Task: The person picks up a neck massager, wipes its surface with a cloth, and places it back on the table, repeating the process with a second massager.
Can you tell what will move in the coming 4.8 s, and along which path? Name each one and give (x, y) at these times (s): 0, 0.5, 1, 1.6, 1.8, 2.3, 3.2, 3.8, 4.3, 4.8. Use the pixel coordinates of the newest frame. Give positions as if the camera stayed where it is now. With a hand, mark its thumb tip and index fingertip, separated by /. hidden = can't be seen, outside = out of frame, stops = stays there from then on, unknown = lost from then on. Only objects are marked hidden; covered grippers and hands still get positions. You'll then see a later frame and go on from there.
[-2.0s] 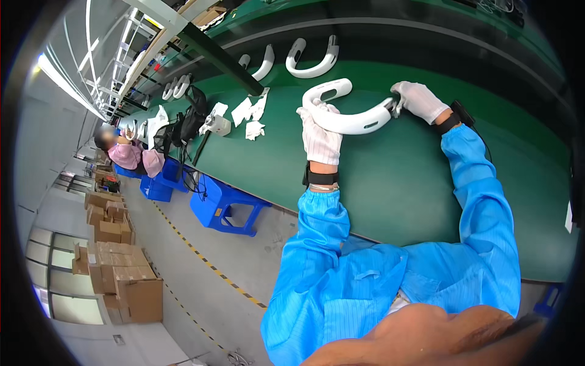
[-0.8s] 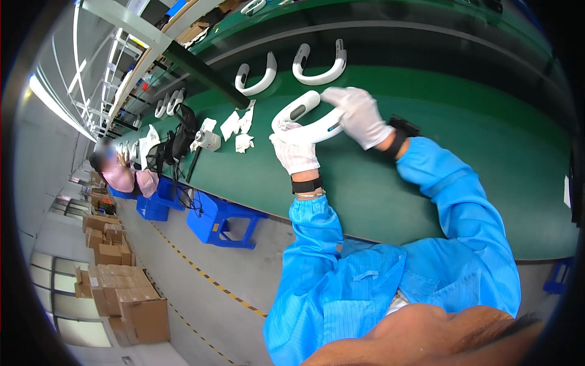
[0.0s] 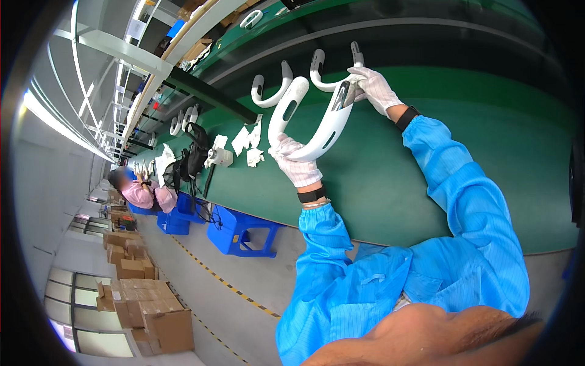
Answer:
white U-shaped neck massager: (297, 153) (292, 162) (309, 157) (319, 132) (370, 44) (481, 39) (504, 50) stops
white U-shaped neck massager: (329, 87) (329, 87) (329, 87) (329, 87) (329, 87) (329, 87) (409, 80) (410, 79) (465, 85) (465, 85)
white U-shaped neck massager: (272, 101) (272, 101) (272, 101) (272, 101) (272, 101) (272, 101) (345, 79) (327, 148) (386, 146) (392, 139)
small white wiping cloth: (353, 83) (334, 99) (375, 119) hidden hidden hidden hidden hidden hidden hidden
left hand: (265, 147)/(278, 135) (262, 158)/(275, 124) (281, 140)/(298, 130) (303, 126)/(312, 118) (308, 129)/(317, 126) (343, 129)/(348, 128) (345, 90)/(332, 86) (295, 135)/(296, 141) (347, 125)/(335, 121) (369, 132)/(354, 127)
right hand: (357, 78)/(346, 71) (335, 95)/(333, 84) (370, 123)/(367, 110) (388, 140)/(390, 134) (410, 88)/(414, 82) (447, 57)/(444, 54) (417, 86)/(414, 80) (417, 85)/(417, 86) (412, 76)/(401, 67) (414, 114)/(412, 107)

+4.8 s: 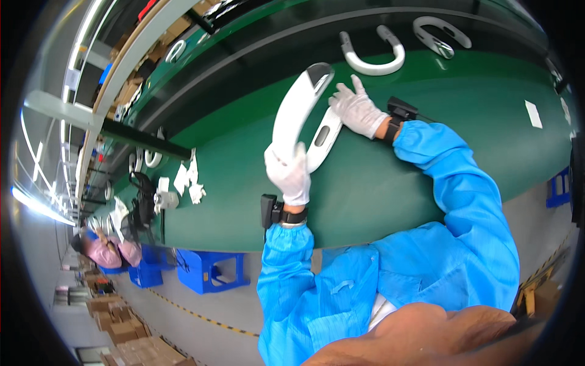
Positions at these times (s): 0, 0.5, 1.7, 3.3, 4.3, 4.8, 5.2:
white U-shaped neck massager: (291, 156) (298, 145) (274, 161) (231, 186) (271, 202) (286, 163) (313, 167)
left hand: (297, 143)/(281, 142) (297, 144)/(280, 142) (243, 150)/(259, 153) (306, 170)/(299, 150) (251, 157)/(273, 122) (243, 152)/(257, 143) (291, 158)/(294, 154)
right hand: (340, 112)/(336, 105) (330, 122)/(323, 117) (310, 127)/(304, 108) (267, 167)/(254, 153) (278, 175)/(266, 150) (317, 126)/(313, 102) (313, 130)/(301, 106)

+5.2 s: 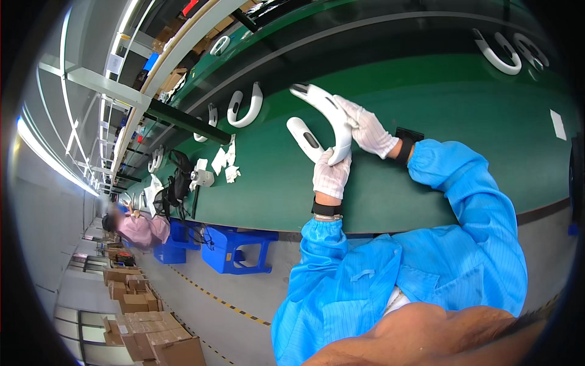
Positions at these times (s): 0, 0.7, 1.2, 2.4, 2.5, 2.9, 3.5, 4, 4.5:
white U-shaped neck massager: (338, 146) (333, 164) (356, 156) (393, 30) (389, 30) (405, 25) stops
white U-shaped neck massager: (246, 119) (246, 119) (246, 119) (283, 99) (283, 105) (293, 100) (308, 113) (324, 118) (329, 140)
small white wiping cloth: hidden hidden hidden hidden hidden (372, 76) (328, 96) hidden hidden
left hand: (326, 146)/(329, 143) (344, 153)/(356, 144) (351, 143)/(363, 146) (277, 101)/(266, 104) (276, 101)/(265, 106) (279, 94)/(278, 96) (304, 107)/(310, 106) (317, 122)/(322, 111) (328, 127)/(325, 124)
right hand: (347, 120)/(338, 97) (317, 150)/(305, 138) (375, 126)/(357, 97) (414, 43)/(425, 42) (402, 48)/(409, 49) (372, 71)/(366, 67) (333, 109)/(326, 99) (330, 138)/(323, 125) (361, 83)/(352, 64)

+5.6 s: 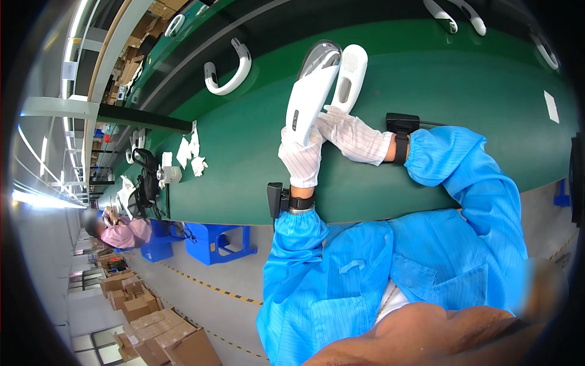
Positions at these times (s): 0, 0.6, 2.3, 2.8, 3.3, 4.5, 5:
white U-shaped neck massager: (309, 128) (306, 127) (317, 145) (328, 144) (313, 145) outside outside
white U-shaped neck massager: (229, 87) (229, 87) (229, 87) (229, 87) (229, 87) (343, 38) (352, 39)
small white wiping cloth: hidden (329, 94) (318, 60) (327, 35) (329, 98) (438, 4) (390, 10)
left hand: (310, 126)/(300, 121) (316, 118)/(293, 111) (322, 110)/(340, 109) (331, 121)/(324, 107) (337, 125)/(322, 103) (336, 58)/(328, 38) (357, 62)/(347, 55)
right hand: (334, 134)/(320, 118) (344, 106)/(335, 102) (316, 60)/(303, 30) (334, 41)/(326, 47) (329, 107)/(316, 103) (445, 4)/outside (396, 4)/outside

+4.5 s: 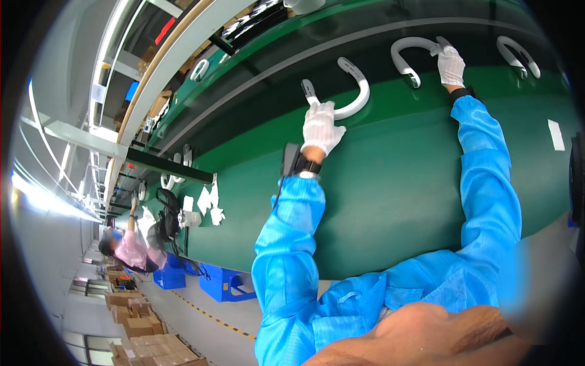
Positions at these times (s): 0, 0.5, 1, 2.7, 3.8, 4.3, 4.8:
white U-shaped neck massager: (411, 43) (503, 57) stops
white U-shaped neck massager: (340, 113) (342, 121) (317, 186) (298, 200) (319, 184) (324, 186) (312, 195)
small white wiping cloth: (436, 51) (380, 81) (307, 120) (313, 168) hidden hidden (344, 136)
left hand: (340, 125)/(332, 105) (356, 132)/(347, 125) (341, 195)/(333, 179) (310, 182)/(288, 178) (327, 186)/(302, 176) (328, 176)/(311, 172) (297, 169)/(299, 174)
right hand: (442, 50)/(440, 41) (386, 73)/(374, 59) (316, 134)/(306, 129) (320, 187)/(309, 173) (340, 204)/(333, 182) (367, 180)/(365, 146) (351, 164)/(342, 134)

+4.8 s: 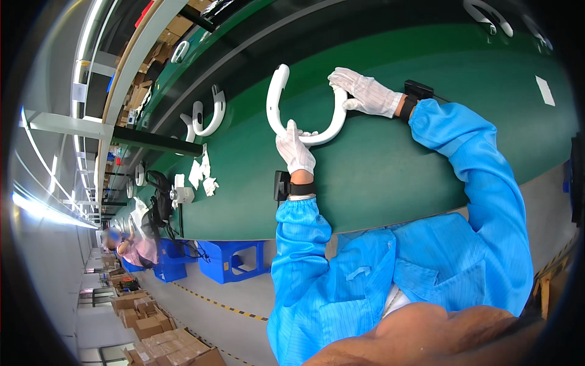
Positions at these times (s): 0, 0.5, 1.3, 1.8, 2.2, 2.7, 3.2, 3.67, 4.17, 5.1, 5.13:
white U-shaped neck massager: (309, 140) (307, 141) (307, 150) (308, 152) (306, 152) (295, 168) (284, 212) (288, 209) (293, 208) (272, 216) (271, 216)
small white wiping cloth: (335, 84) (334, 79) (334, 83) (334, 131) (336, 98) (363, 98) (281, 124) (170, 192) (171, 192) (273, 139) (288, 138)
left hand: (290, 122)/(292, 128) (291, 128)/(291, 130) (287, 132)/(287, 134) (290, 133)/(283, 132) (289, 135)/(283, 133) (280, 146)/(278, 147) (268, 195)/(256, 191) (273, 195)/(258, 194) (278, 196)/(266, 198) (271, 204)/(254, 201) (275, 203)/(257, 200)
right hand: (344, 112)/(333, 83) (334, 99)/(330, 80) (345, 89)/(338, 88) (343, 121)/(334, 114) (344, 106)/(338, 103) (368, 97)/(356, 79) (273, 122)/(272, 119) (168, 188)/(164, 188) (180, 196)/(178, 194) (269, 136)/(262, 134) (291, 132)/(283, 130)

